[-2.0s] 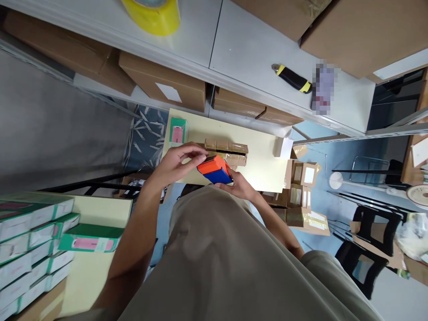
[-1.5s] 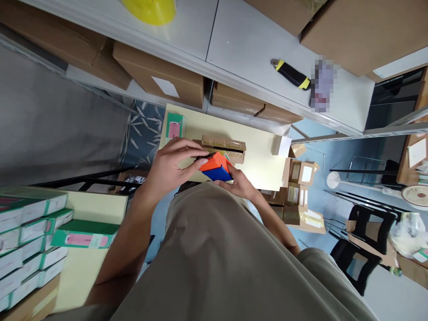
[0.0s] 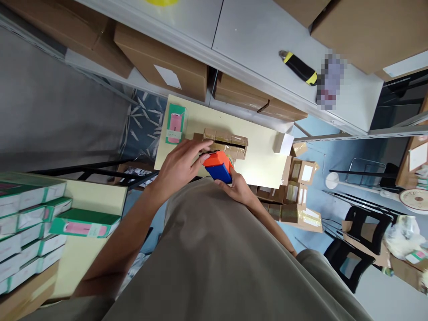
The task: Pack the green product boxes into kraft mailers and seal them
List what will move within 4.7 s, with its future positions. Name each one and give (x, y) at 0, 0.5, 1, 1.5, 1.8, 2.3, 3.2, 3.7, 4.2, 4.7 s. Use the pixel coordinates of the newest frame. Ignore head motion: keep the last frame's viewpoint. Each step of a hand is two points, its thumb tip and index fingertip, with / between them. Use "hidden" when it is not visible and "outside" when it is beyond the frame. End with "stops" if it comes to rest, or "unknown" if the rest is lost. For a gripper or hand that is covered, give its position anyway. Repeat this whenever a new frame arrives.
orange and blue tape dispenser: (219, 167) (221, 167) (221, 171) (223, 163) (235, 147) (227, 142) (229, 146) (251, 153) (280, 168) (271, 170)
left hand: (208, 155)/(214, 146) (205, 161)/(214, 149) (207, 160)/(208, 139) (203, 143)/(184, 122) (195, 136)/(174, 125) (195, 140)/(179, 135) (205, 141)/(202, 142) (218, 145)/(214, 145) (213, 144)/(210, 144) (208, 147)/(206, 147)
right hand: (214, 180)/(219, 175) (214, 183)/(219, 173) (215, 186)/(220, 179) (224, 172)/(235, 173) (237, 157)/(247, 158) (227, 151)/(239, 151) (227, 154)/(234, 151) (240, 162)/(246, 162) (273, 176)/(280, 179) (262, 177)/(271, 179)

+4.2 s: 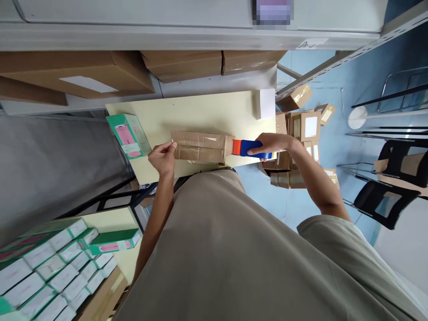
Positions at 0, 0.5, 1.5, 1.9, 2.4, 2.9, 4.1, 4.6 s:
orange and blue tape dispenser: (249, 148) (244, 151) (243, 139) (245, 144) stops
small kraft mailer box: (200, 147) (200, 147) (189, 150) (187, 151) (180, 144) (184, 146) (177, 147) (182, 153)
left hand: (174, 143)/(172, 143) (172, 147)/(170, 147) (161, 152)/(160, 152) (166, 153)/(170, 158) (160, 158)/(162, 158) (160, 153)/(162, 145) (160, 159)/(168, 160) (173, 166)/(174, 165)
right hand: (247, 159)/(259, 158) (240, 160)/(253, 159) (239, 145)/(242, 142) (203, 148)/(211, 137) (208, 145)/(209, 137) (212, 141)/(211, 140) (200, 139)/(195, 130) (206, 137)/(195, 129)

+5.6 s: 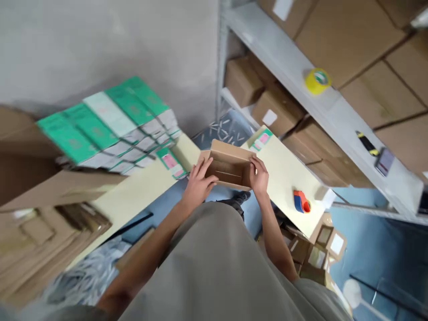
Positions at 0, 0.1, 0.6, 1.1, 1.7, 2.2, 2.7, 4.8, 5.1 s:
small kraft mailer box: (229, 167) (200, 168) (102, 205) (87, 202) (39, 215) (30, 224) (47, 217) (33, 222) (77, 212)
crumpled paper wad: hidden hidden hidden hidden hidden hidden (27, 178) (98, 191) (98, 191)
crumpled paper wad: hidden hidden hidden hidden hidden hidden hidden (87, 209) (104, 204)
left hand: (214, 181)/(217, 181) (188, 189)/(192, 188) (119, 222)/(122, 219) (81, 222)/(79, 217) (38, 214)/(39, 211) (45, 217)/(41, 207) (50, 215)/(47, 209) (24, 229)/outside (62, 226)/(43, 222)
right hand: (253, 164)/(248, 158) (226, 163)/(221, 158) (128, 186)/(121, 184) (119, 188)/(116, 190) (30, 179)/(26, 176) unknown

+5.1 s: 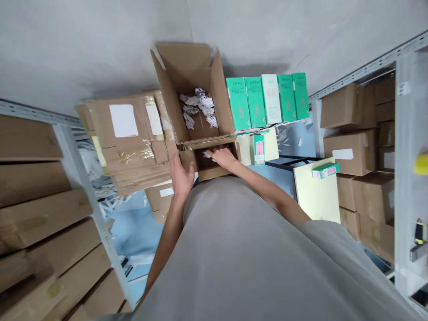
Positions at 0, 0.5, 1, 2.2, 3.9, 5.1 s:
small kraft mailer box: (213, 160) (210, 157) (219, 161) (328, 201) (344, 204) (344, 204)
green product box: (326, 170) (326, 170) (326, 170) (326, 170) (361, 187) (331, 198)
crumpled paper wad: (226, 149) (226, 149) (232, 159) (297, 196) (297, 196) hidden
crumpled paper wad: (208, 154) (216, 157) (224, 166) (317, 200) hidden hidden
left hand: (193, 161)/(179, 149) (191, 166)/(180, 156) (194, 165)/(189, 159) (329, 187)/(325, 182) (351, 194)/(354, 181) (330, 192)/(335, 191)
right hand: (215, 155)/(207, 152) (235, 156)/(239, 154) (244, 166)/(243, 167) (323, 217)/(320, 216) unknown

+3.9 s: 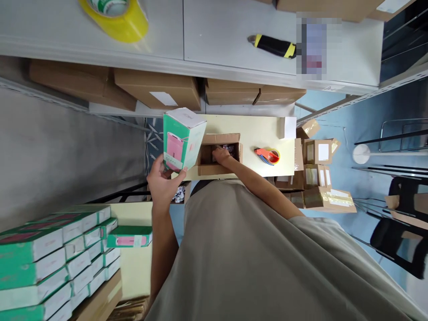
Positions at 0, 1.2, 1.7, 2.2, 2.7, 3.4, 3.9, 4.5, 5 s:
small kraft mailer box: (218, 153) (218, 153) (218, 153) (219, 153) (203, 185) outside outside outside outside
green product box: (183, 139) (216, 153) (218, 156) (217, 155) (207, 182) (119, 317) (123, 308) outside outside
left hand: (185, 168)/(169, 153) (201, 161)/(205, 146) (204, 159)/(207, 148) (195, 159)/(193, 161) (180, 197)/(180, 200) outside outside outside outside

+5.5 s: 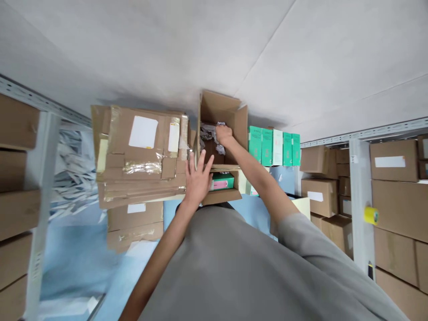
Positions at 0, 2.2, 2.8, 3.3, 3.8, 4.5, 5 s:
small kraft mailer box: (221, 185) (222, 184) (225, 186) (228, 189) (228, 189) (225, 190) (271, 218)
green product box: (221, 182) (221, 182) (221, 182) (221, 182) (221, 182) (222, 192) (265, 217)
crumpled paper wad: hidden (225, 187) (225, 187) (225, 187) (225, 187) (227, 194) (262, 221)
long crumpled paper piece: hidden (218, 129) (241, 153) (237, 171) (222, 182) (222, 186) (263, 209)
left hand: (210, 176)/(213, 155) (210, 171)/(211, 154) (221, 171)/(211, 152) (230, 168)/(224, 163) (212, 185)/(212, 178) (200, 192)/(196, 195) (253, 205)/(247, 206)

